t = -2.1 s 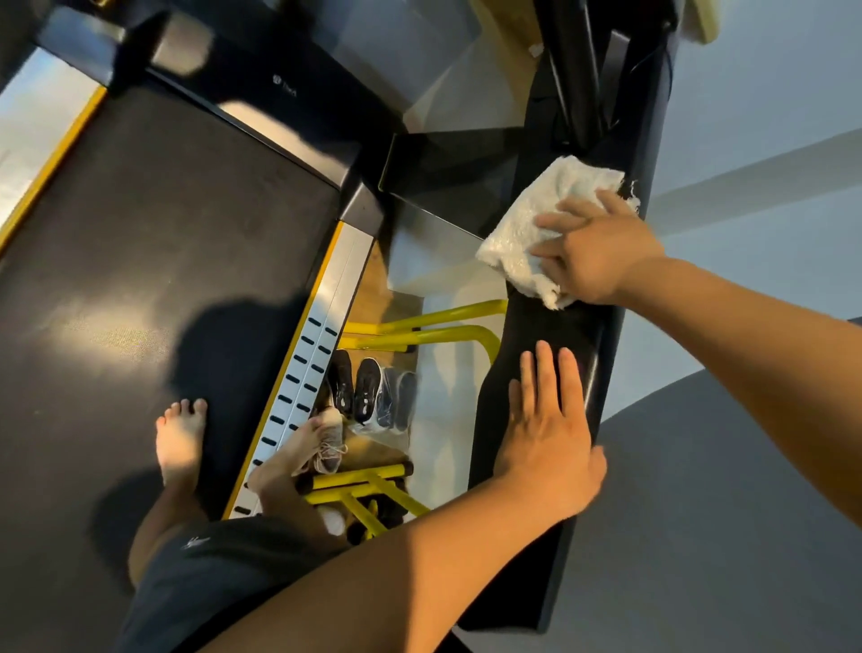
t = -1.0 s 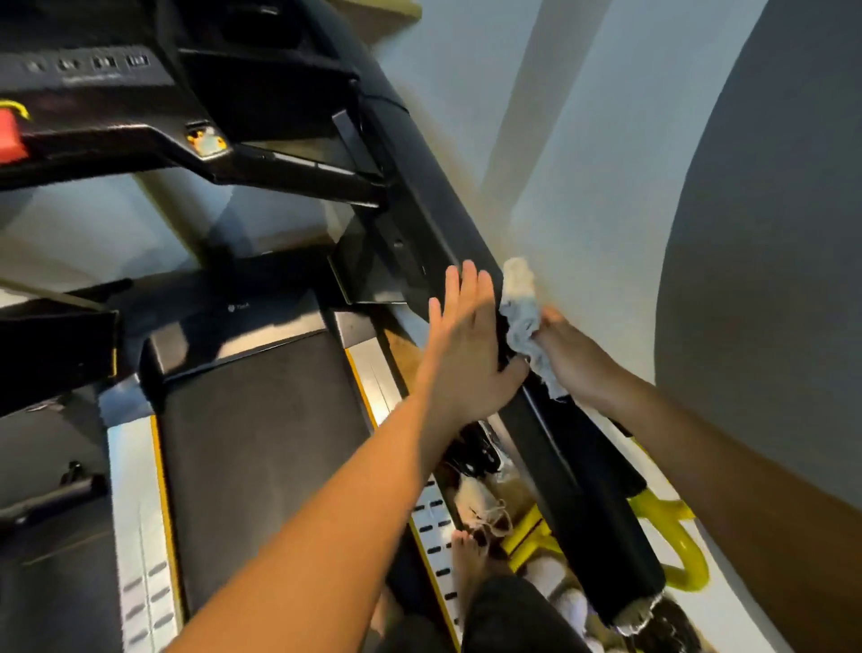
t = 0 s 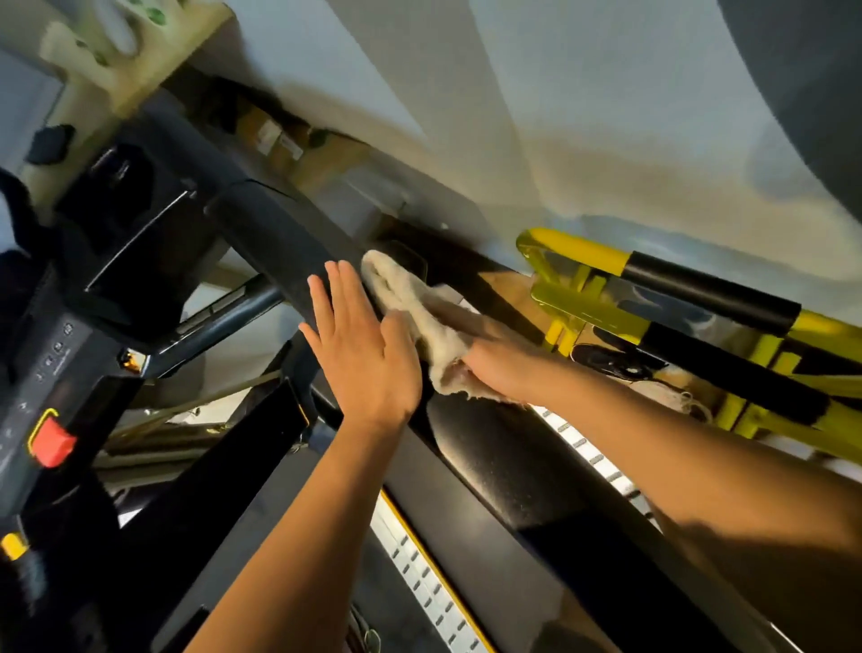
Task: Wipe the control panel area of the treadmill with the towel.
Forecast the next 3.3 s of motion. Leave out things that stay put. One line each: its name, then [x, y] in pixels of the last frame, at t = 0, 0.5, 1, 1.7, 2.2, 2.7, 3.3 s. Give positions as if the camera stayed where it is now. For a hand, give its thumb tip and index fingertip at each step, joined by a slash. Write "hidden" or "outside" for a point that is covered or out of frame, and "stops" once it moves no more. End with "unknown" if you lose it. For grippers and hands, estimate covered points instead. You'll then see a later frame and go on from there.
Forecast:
white towel: [426, 330] [393, 278] [427, 306] [449, 362] [440, 357] [477, 391] [539, 389]
left hand: [382, 312]/[340, 260] [383, 297]/[344, 259] [381, 301]/[343, 261] [381, 300]/[343, 263] [386, 303]/[346, 263] [416, 334]/[375, 294] [424, 339]/[380, 296]
right hand: [423, 325]/[419, 343] [407, 303]/[386, 296] [435, 322]/[420, 305] [466, 375]/[444, 360] [449, 359]/[433, 339] [503, 412]/[472, 384] [562, 433]/[562, 427]

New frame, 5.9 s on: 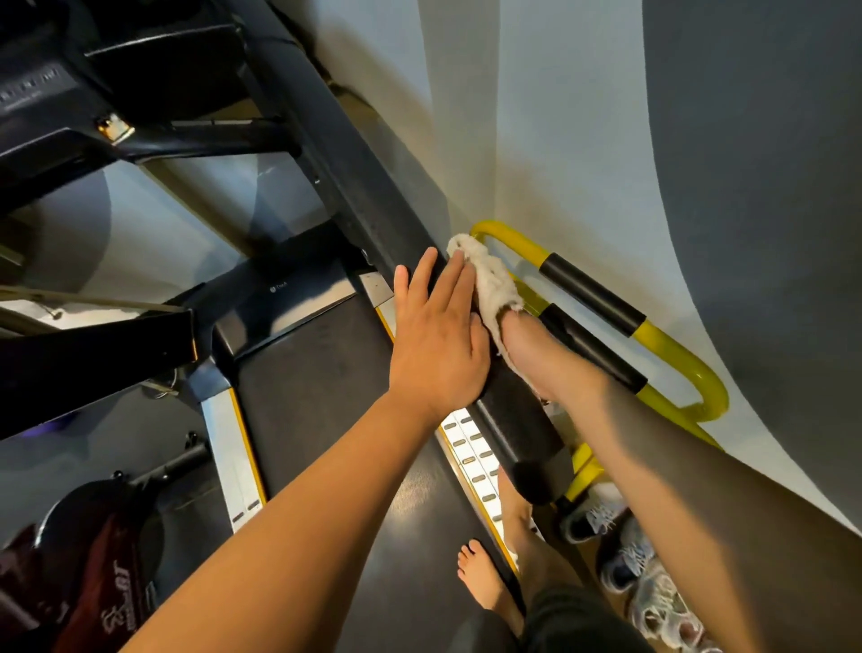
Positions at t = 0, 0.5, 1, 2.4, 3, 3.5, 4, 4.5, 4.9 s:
white towel: [492, 285] [508, 340] [521, 352] [449, 285] [337, 108] [385, 163] [478, 326] [521, 389] [535, 442]
left hand: [479, 305]/[470, 258] [479, 306]/[474, 261] [470, 301]/[470, 260] [426, 287]/[434, 265] [307, 99]/[313, 85] [361, 174]/[374, 152] [461, 325]/[463, 284] [506, 373]/[487, 316] [490, 368]/[481, 317]
right hand: [501, 326]/[486, 323] [513, 339]/[500, 329] [534, 382]/[523, 376] [441, 353]/[445, 283] [330, 142]/[320, 98] [389, 198]/[377, 164] [483, 355]/[474, 313] [512, 385]/[495, 345] [553, 444]/[538, 396]

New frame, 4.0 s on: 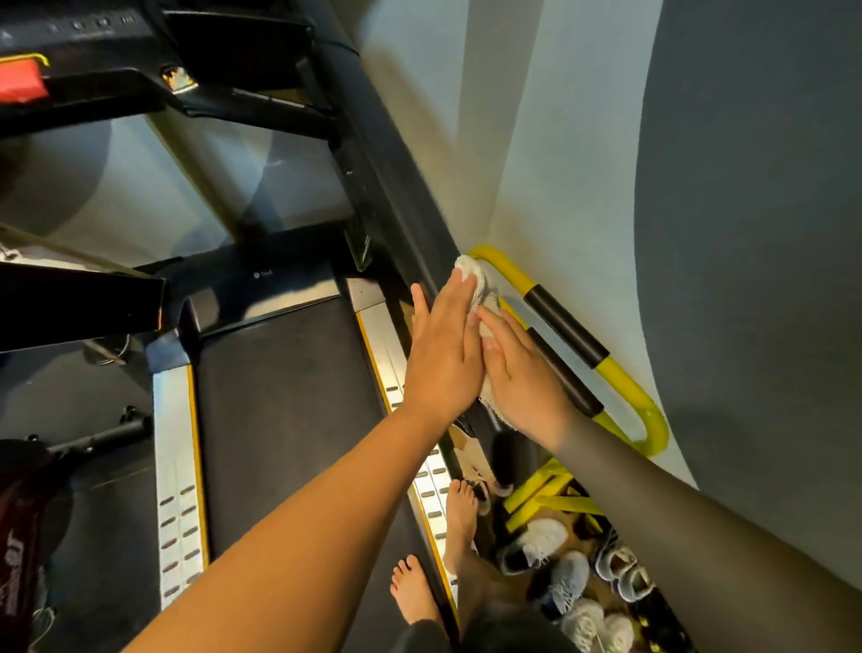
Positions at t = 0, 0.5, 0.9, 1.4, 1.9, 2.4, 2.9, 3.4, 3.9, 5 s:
white towel: [483, 312] [512, 370] [517, 418] [524, 424] [534, 427] [498, 407] [490, 405] [463, 373] [458, 369] [436, 354]
left hand: [472, 306]/[477, 275] [504, 352]/[494, 304] [489, 348]/[486, 306] [509, 345]/[488, 291] [508, 349]/[489, 296] [481, 332]/[492, 309] [450, 404]/[444, 391] [425, 371]/[447, 361] [446, 371]/[425, 353] [454, 369]/[427, 347]
right hand: [483, 338]/[479, 303] [506, 365]/[495, 331] [532, 421]/[524, 381] [507, 485]/[536, 411] [517, 457]/[532, 410] [481, 441]/[506, 370] [486, 453]/[464, 421] [454, 442]/[463, 415] [439, 366]/[417, 361] [447, 330]/[451, 280]

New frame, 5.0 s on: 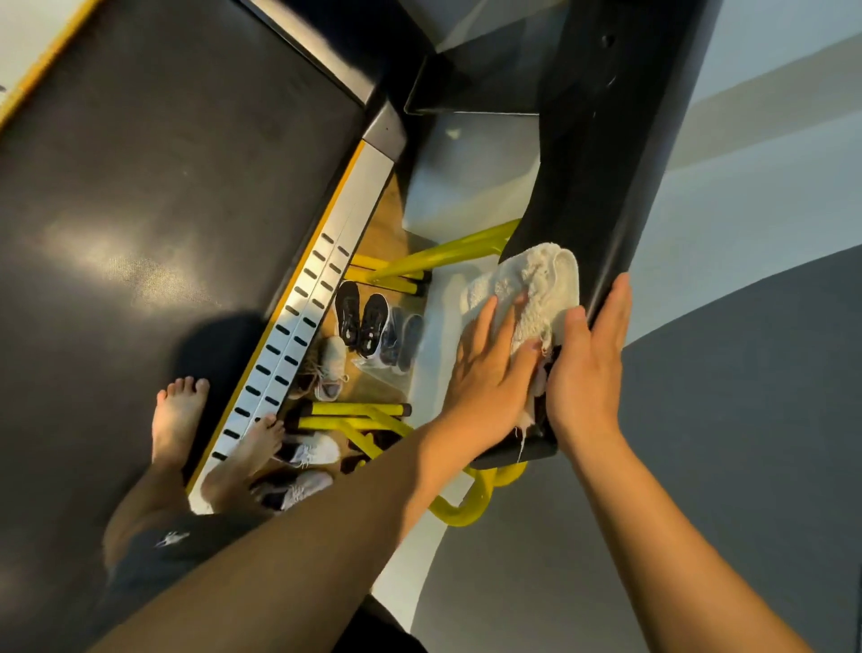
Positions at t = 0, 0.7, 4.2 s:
white towel: [528, 307] [597, 154] outside
left hand: [534, 338]/[521, 290] [610, 174]/[585, 137] [667, 109]/[654, 78]
right hand: [584, 308]/[628, 270] [585, 317]/[625, 277] [667, 20]/[690, 42]

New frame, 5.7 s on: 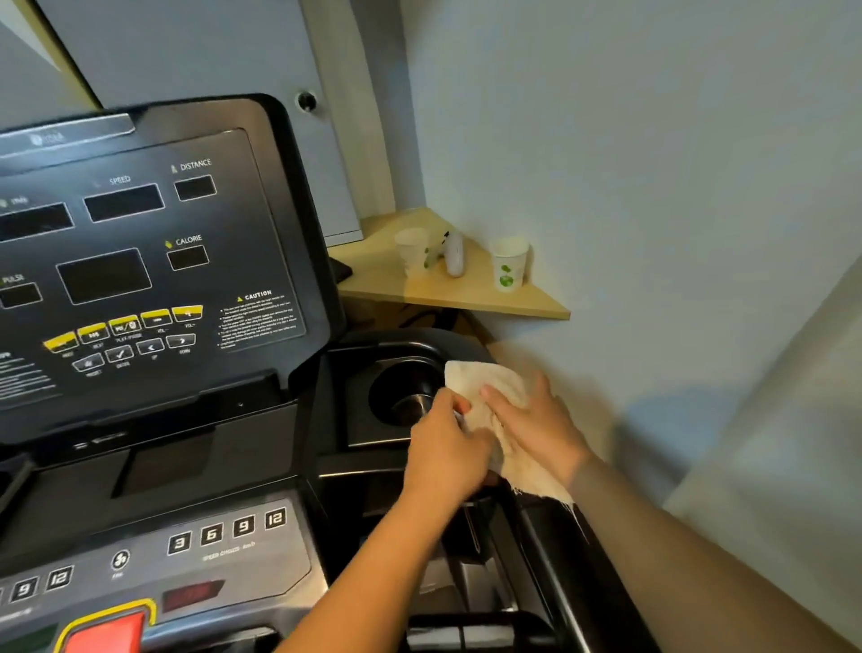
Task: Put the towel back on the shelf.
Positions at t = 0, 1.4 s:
white towel: [496, 415] outside
left hand: [482, 428]/[471, 412] outside
right hand: [485, 385]/[523, 368] outside

